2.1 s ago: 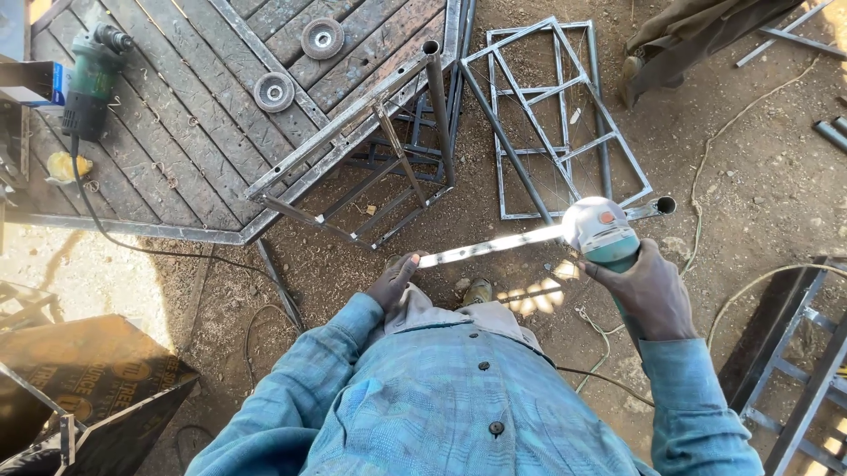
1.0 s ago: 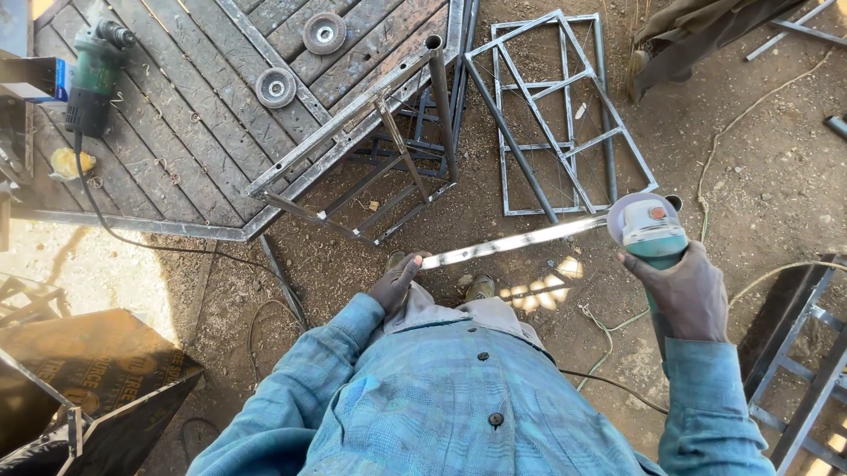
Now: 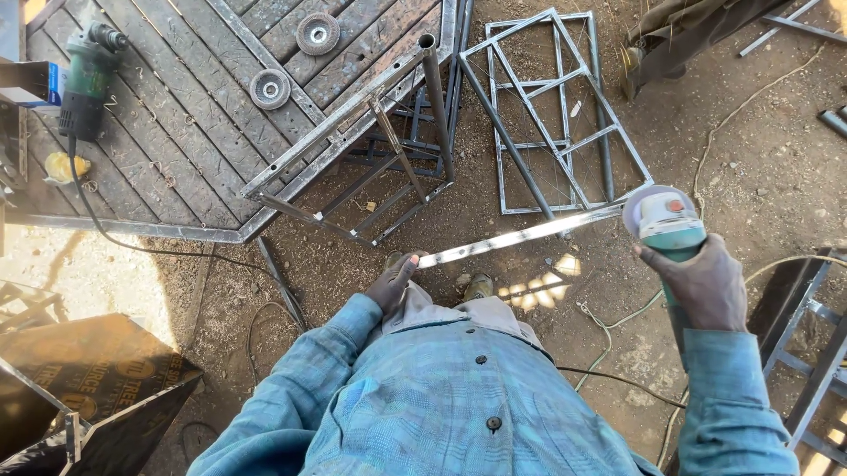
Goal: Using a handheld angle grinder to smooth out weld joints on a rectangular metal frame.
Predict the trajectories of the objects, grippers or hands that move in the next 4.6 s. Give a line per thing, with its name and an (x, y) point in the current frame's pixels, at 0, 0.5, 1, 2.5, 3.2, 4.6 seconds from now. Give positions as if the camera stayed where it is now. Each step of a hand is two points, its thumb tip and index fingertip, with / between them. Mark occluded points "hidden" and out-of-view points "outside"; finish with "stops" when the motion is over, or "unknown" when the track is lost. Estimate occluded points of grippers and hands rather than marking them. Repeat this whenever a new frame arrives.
teal and silver angle grinder with purple disc: (668, 229) (668, 221) (649, 222) (694, 208) (697, 213) (670, 296)
right hand: (636, 251)/(684, 245) (638, 244)/(691, 236) (623, 243)/(673, 236) (656, 224)/(715, 226) (661, 228)/(717, 230) (642, 302)/(673, 312)

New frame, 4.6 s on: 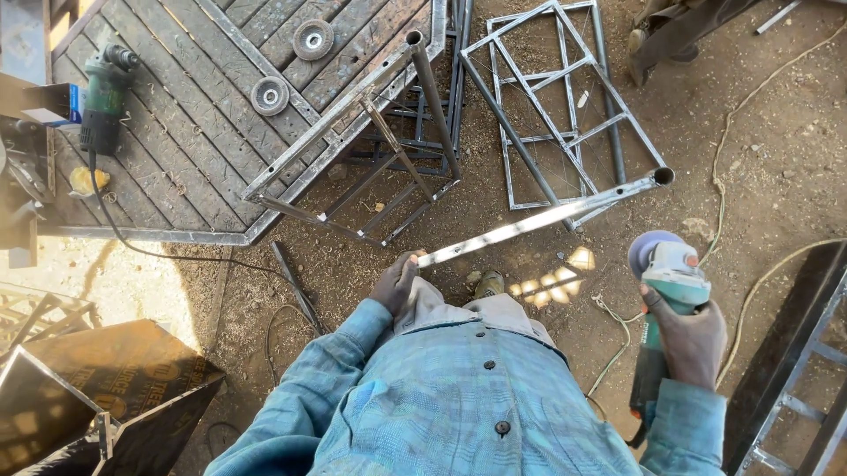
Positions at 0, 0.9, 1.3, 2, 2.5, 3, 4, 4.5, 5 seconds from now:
teal and silver angle grinder with purple disc: (672, 280) (645, 309) (641, 316) (643, 326) (638, 325) (643, 338) (682, 356) (679, 323) (688, 321)
rectangular welded metal frame with wire bracing: (540, 222) (534, 218) (539, 224) (540, 210) (545, 206) (539, 209) (548, 223) (478, 240) (464, 270)
left hand: (413, 260)/(428, 259) (430, 253)/(416, 229) (434, 259)/(423, 259) (429, 233)/(427, 234) (442, 230)/(450, 224) (507, 221)/(502, 196) (473, 257)/(466, 263) (414, 276)/(407, 273) (414, 324)/(413, 323)
right hand: (642, 287)/(677, 297) (618, 320)/(642, 323) (616, 329)/(639, 330) (618, 334)/(640, 339) (614, 335)/(636, 340) (619, 345)/(643, 350) (654, 361)/(674, 381) (654, 332)/(677, 349) (662, 325)/(690, 347)

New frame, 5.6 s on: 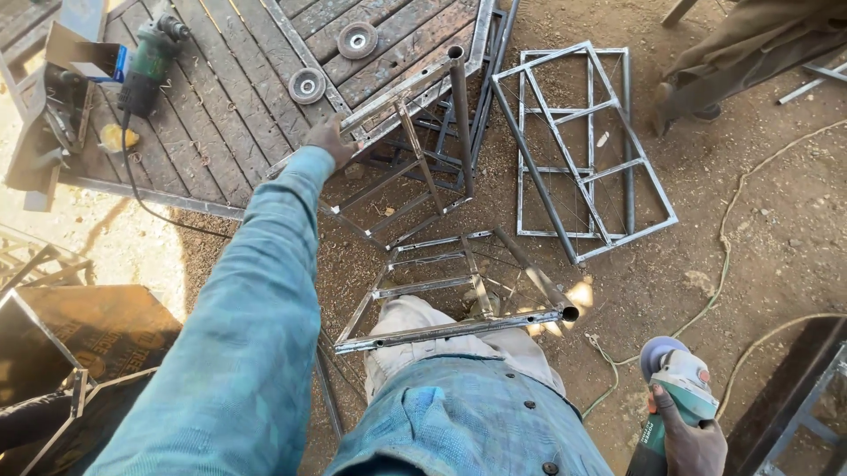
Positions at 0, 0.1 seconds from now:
left hand: (355, 145)/(341, 109) (372, 154)/(359, 125)

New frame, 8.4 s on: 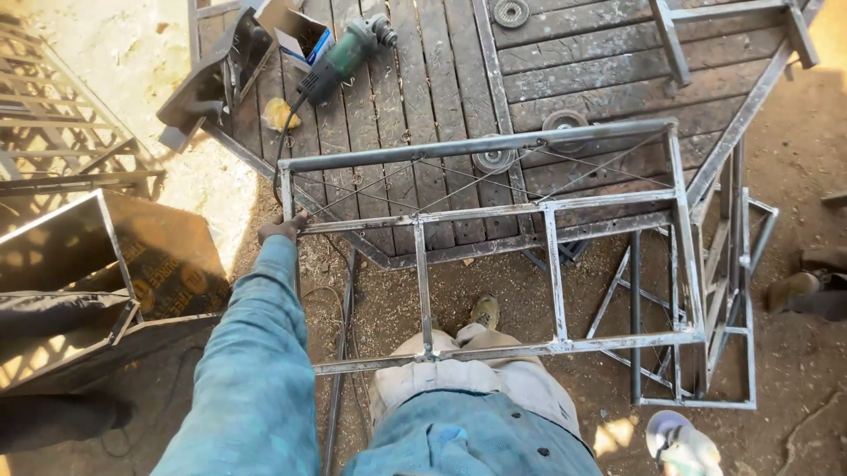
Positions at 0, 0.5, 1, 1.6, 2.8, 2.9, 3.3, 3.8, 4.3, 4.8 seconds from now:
teal and silver angle grinder with purple disc: hidden hidden (701, 345) (578, 242) (499, 218) (510, 216) (541, 215) (496, 220) (518, 215) (468, 219)
rectangular welded metal frame with wire bracing: (490, 245) (501, 244) (508, 239) (511, 238) (510, 241) (513, 239) (509, 237) stops
left hand: (307, 211)/(289, 213) (320, 227)/(300, 223) (343, 258)/(310, 251) (337, 325)/(315, 318) (335, 329)/(329, 321) (336, 329)/(328, 322) (340, 336)/(322, 325) stops

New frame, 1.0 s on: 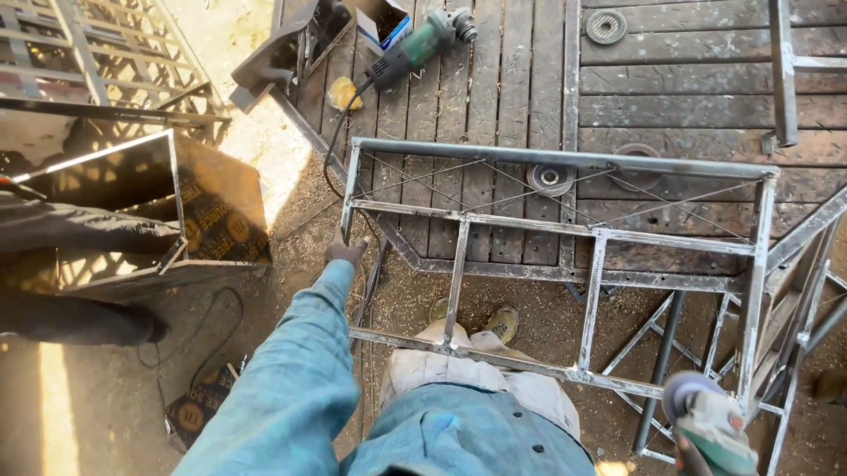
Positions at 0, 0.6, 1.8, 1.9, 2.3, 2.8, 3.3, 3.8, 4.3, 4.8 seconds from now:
teal and silver angle grinder with purple disc: (708, 426) (604, 285) (528, 240) (540, 240) (573, 247) (524, 242) (549, 241) (496, 234) (564, 238) (594, 237)
left hand: (368, 241)/(340, 227) (350, 303)/(332, 291) (348, 306)/(344, 296) (349, 306)/(343, 297) (351, 314)/(336, 298) (349, 316)/(335, 298) (349, 317)/(335, 299) (348, 317)/(334, 299) (348, 322)/(337, 301) (339, 320)/(337, 300)
right hand: (692, 421)/(725, 413) (576, 309)/(616, 310) (501, 252)/(545, 259) (511, 254)/(557, 259) (544, 262)/(590, 264) (503, 260)/(547, 259) (524, 256)/(569, 256) (477, 252)/(518, 244) (538, 253)/(582, 253) (570, 253)/(614, 256)

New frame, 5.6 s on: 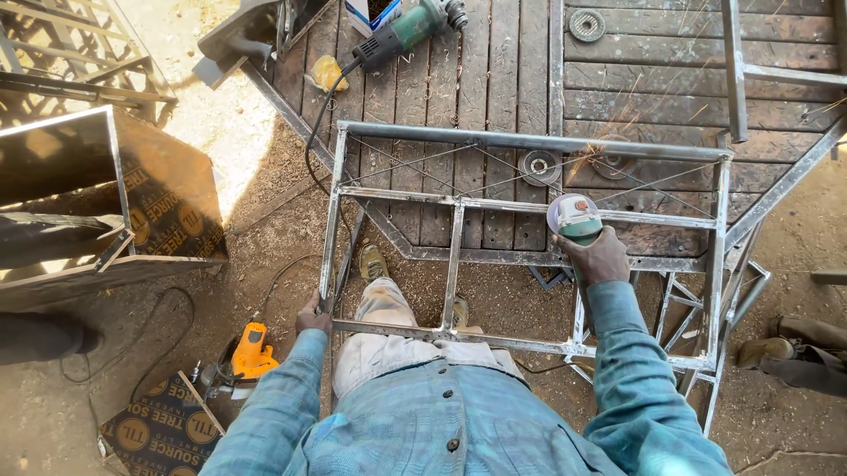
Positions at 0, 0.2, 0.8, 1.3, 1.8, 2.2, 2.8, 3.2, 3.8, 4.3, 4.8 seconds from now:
teal and silver angle grinder with purple disc: (577, 222) (594, 224) (595, 227) (588, 233) (586, 236) (581, 235) (573, 230) (538, 229) (517, 229) (559, 231) (488, 227)
right hand: (558, 238)/(597, 238) (573, 237)/(612, 240) (576, 238)/(612, 242) (562, 240)/(591, 246) (562, 242)/(587, 252) (553, 240)/(578, 250) (547, 232)/(571, 245) (513, 231)/(541, 243) (492, 239)/(517, 246) (531, 233)/(555, 244) (469, 236)/(491, 242)

